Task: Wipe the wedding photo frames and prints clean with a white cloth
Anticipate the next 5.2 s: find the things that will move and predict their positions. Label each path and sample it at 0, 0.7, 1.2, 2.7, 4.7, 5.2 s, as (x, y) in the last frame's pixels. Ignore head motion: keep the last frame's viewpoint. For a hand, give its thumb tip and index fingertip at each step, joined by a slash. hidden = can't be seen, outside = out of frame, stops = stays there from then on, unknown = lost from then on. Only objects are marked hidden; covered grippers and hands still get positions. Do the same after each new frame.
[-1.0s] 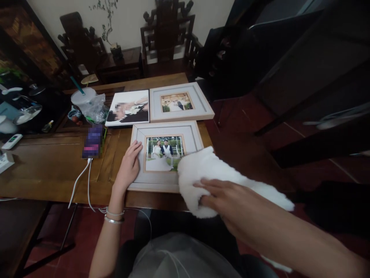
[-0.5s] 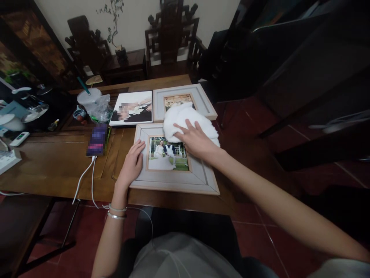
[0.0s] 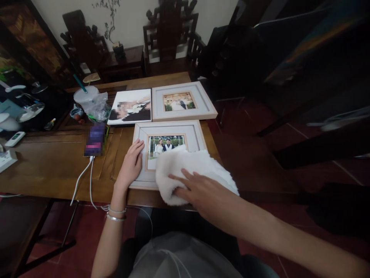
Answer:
white fluffy cloth: (188, 173) (189, 160) (178, 129) (207, 164) (192, 174) (192, 174)
framed garden wedding photo: (168, 154) (169, 154) (169, 156) (168, 154) (182, 92) (181, 96)
left hand: (142, 153)/(148, 144) (141, 154)/(147, 144) (142, 154)/(148, 145) (141, 153)/(140, 139) unknown
right hand: (196, 194)/(171, 191) (189, 184)/(168, 179) (174, 145)/(159, 139) (217, 185)/(187, 185) (211, 97)/(212, 104) (208, 103)/(212, 107)

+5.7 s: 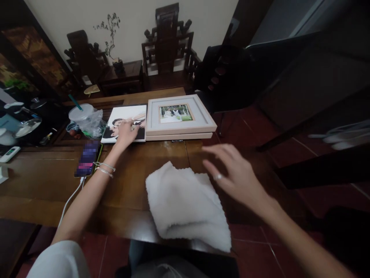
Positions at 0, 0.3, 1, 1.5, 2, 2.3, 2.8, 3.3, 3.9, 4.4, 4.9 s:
white fluffy cloth: (186, 205) (186, 205) (184, 199) (185, 198) (186, 203) (287, 225) (270, 197) (184, 198) (175, 197) (183, 214) (179, 206)
white wedding couple portrait print: (126, 124) (126, 124) (124, 125) (124, 124) (123, 112) (141, 151) (151, 206) (142, 207) (141, 219) stops
left hand: (138, 126)/(136, 125) (116, 138)/(115, 136) (112, 139)/(111, 136) (118, 132)/(114, 130) (105, 128)/(105, 122) (105, 161)/(108, 154) (114, 197)/(116, 183) (117, 189)/(120, 177) (149, 222)/(136, 195) (147, 221)/(148, 225) (164, 206)/(159, 195)
right hand: (207, 160)/(199, 149) (212, 214)/(204, 202) (173, 228)/(169, 228) (171, 225)/(168, 224) (183, 227)/(178, 232) (234, 237)/(243, 242) (285, 208)/(290, 217) (193, 207)/(175, 207) (187, 220)/(171, 218) (185, 267)/(175, 253) (201, 261)/(190, 262)

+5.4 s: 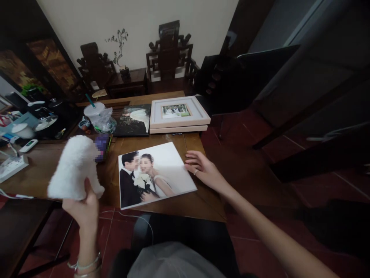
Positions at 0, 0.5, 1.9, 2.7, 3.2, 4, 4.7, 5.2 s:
white fluffy cloth: (76, 170) (121, 165) (121, 158) (123, 155) (109, 136) (130, 144) (112, 129) (132, 147)
white wedding couple portrait print: (155, 175) (155, 167) (161, 165) (161, 163) (160, 162) stops
left hand: (92, 180)/(81, 176) (126, 179)/(134, 174) (131, 165)/(135, 159) (132, 162)/(137, 160) (112, 151)/(118, 145) (135, 148)/(137, 148) (117, 139)/(112, 147) (135, 157)/(143, 157)
right hand: (186, 164)/(187, 154) (179, 166)/(180, 156) (180, 165)/(180, 163) (178, 167)/(173, 155) (178, 166)/(175, 149) stops

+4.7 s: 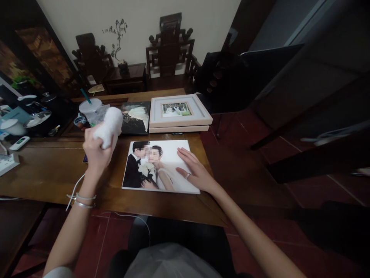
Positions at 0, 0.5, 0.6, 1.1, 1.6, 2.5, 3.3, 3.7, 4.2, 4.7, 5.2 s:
white fluffy cloth: (109, 128) (130, 147) (130, 147) (131, 182) (133, 146) (136, 155) (135, 159) (141, 164) (143, 156) (141, 192) (142, 147)
left hand: (114, 139)/(109, 148) (133, 158)/(141, 158) (132, 159)/(141, 160) (131, 201)/(143, 203) (141, 150)/(145, 155) (143, 164)/(154, 160) (144, 167)/(153, 161) (150, 176)/(160, 172) (154, 164)/(162, 161) (146, 210)/(158, 207) (154, 155)/(160, 153)

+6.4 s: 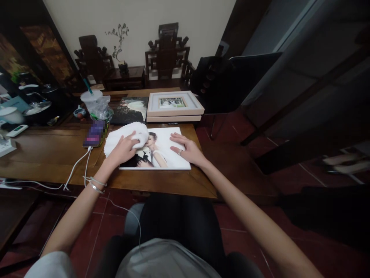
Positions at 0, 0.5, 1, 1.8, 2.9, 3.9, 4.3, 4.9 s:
white fluffy cloth: (126, 139) (136, 170) (128, 136) (127, 131) (139, 133) (146, 134) (149, 168) (161, 149)
left hand: (133, 149)/(141, 149) (137, 187)/(150, 189) (139, 147)/(142, 146) (136, 137)/(135, 141) (156, 141)/(155, 138) (164, 144)/(163, 140) (166, 186)/(165, 183) (173, 165)/(176, 164)
right hand: (170, 148)/(168, 139) (171, 148)/(168, 138) (171, 147)/(169, 137) (171, 147)/(169, 137) (171, 147)/(169, 137) (172, 146)/(168, 136) (173, 146)/(168, 137) (182, 136)/(176, 129)

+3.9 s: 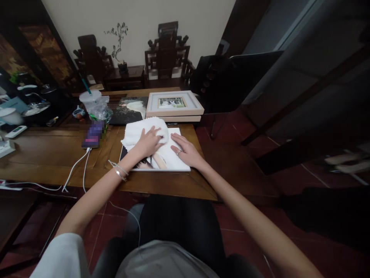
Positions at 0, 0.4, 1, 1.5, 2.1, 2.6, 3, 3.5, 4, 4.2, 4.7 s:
white fluffy cloth: (145, 134) (148, 170) (160, 150) (143, 151) (156, 130) (140, 155) (141, 140) (144, 137) (143, 159) (140, 137) (137, 169)
left hand: (163, 144)/(162, 141) (165, 188)/(164, 185) (172, 167)/(175, 165) (154, 163)/(159, 161) (168, 138)/(169, 139) (142, 170)/(154, 170) (148, 149)/(155, 152) (150, 147)/(160, 147) (148, 173)/(159, 171) (147, 146)/(155, 147) (142, 188)/(151, 187)
right hand: (171, 147)/(167, 137) (173, 147)/(167, 137) (181, 136)/(175, 130) (172, 147)/(166, 140) stops

